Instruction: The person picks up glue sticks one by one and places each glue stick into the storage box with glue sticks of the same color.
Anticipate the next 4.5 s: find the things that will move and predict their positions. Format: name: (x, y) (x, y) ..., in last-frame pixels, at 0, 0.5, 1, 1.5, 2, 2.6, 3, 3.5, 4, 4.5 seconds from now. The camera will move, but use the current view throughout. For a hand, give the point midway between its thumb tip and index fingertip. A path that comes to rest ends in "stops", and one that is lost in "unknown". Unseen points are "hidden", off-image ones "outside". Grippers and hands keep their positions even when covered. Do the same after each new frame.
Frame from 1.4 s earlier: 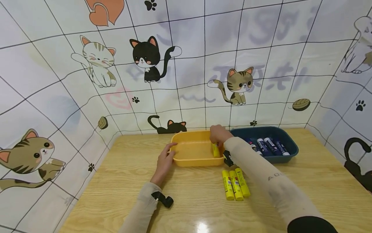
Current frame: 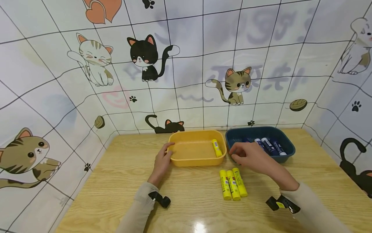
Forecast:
yellow glue stick: (239, 182) (239, 182) (239, 182) (240, 183) (241, 183) (244, 182) (244, 182) (246, 182) (245, 180) (245, 174)
right hand: (233, 157) (238, 167) (238, 171) (236, 176) (239, 177) (242, 176) (240, 177) (241, 178) (241, 176) (240, 171)

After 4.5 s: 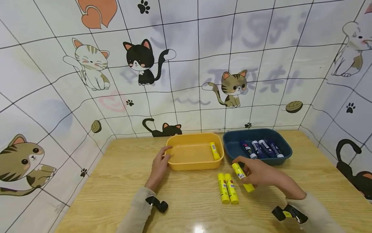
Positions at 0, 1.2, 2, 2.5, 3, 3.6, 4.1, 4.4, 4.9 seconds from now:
yellow glue stick: (243, 177) (236, 169) (228, 158) (217, 146) (208, 137) (203, 136) (204, 143) (205, 148) (206, 151)
right hand: (238, 174) (233, 163) (226, 150) (216, 139) (207, 131) (202, 132) (203, 138) (204, 142) (206, 144)

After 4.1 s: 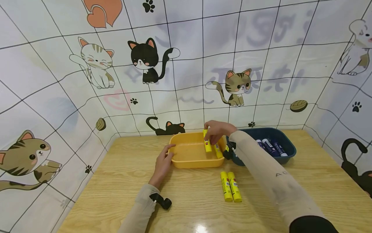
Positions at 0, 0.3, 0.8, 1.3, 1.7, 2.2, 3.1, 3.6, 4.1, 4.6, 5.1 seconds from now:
yellow glue stick: (208, 141) (208, 146) (210, 149) stops
right hand: (206, 136) (207, 141) (210, 143) (211, 145) (211, 146) (210, 141) (228, 158) (234, 170) (236, 176) (236, 179) (234, 181)

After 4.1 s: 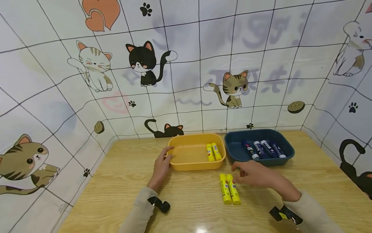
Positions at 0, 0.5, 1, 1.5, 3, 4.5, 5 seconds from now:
right hand: (235, 178) (234, 181) (233, 183) (233, 183) (231, 184) stops

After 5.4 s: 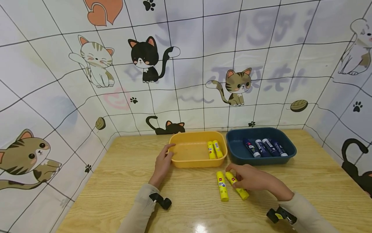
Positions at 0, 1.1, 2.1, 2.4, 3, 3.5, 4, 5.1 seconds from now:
yellow glue stick: (237, 185) (235, 176) (217, 148) (212, 143) (205, 139) (201, 140) (202, 145) (203, 151)
right hand: (231, 181) (230, 169) (215, 141) (210, 136) (204, 133) (199, 134) (200, 140) (203, 148)

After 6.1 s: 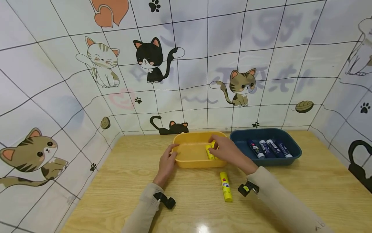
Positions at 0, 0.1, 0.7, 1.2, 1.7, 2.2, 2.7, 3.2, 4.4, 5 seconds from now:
yellow glue stick: (226, 186) (226, 186) (226, 186) (226, 186) (226, 186) (218, 187) (218, 187) (221, 187) (229, 188) (229, 183)
right hand: (211, 147) (215, 149) (227, 158) (227, 161) (226, 167) (218, 180) (218, 181) (221, 181) (224, 183) (224, 177)

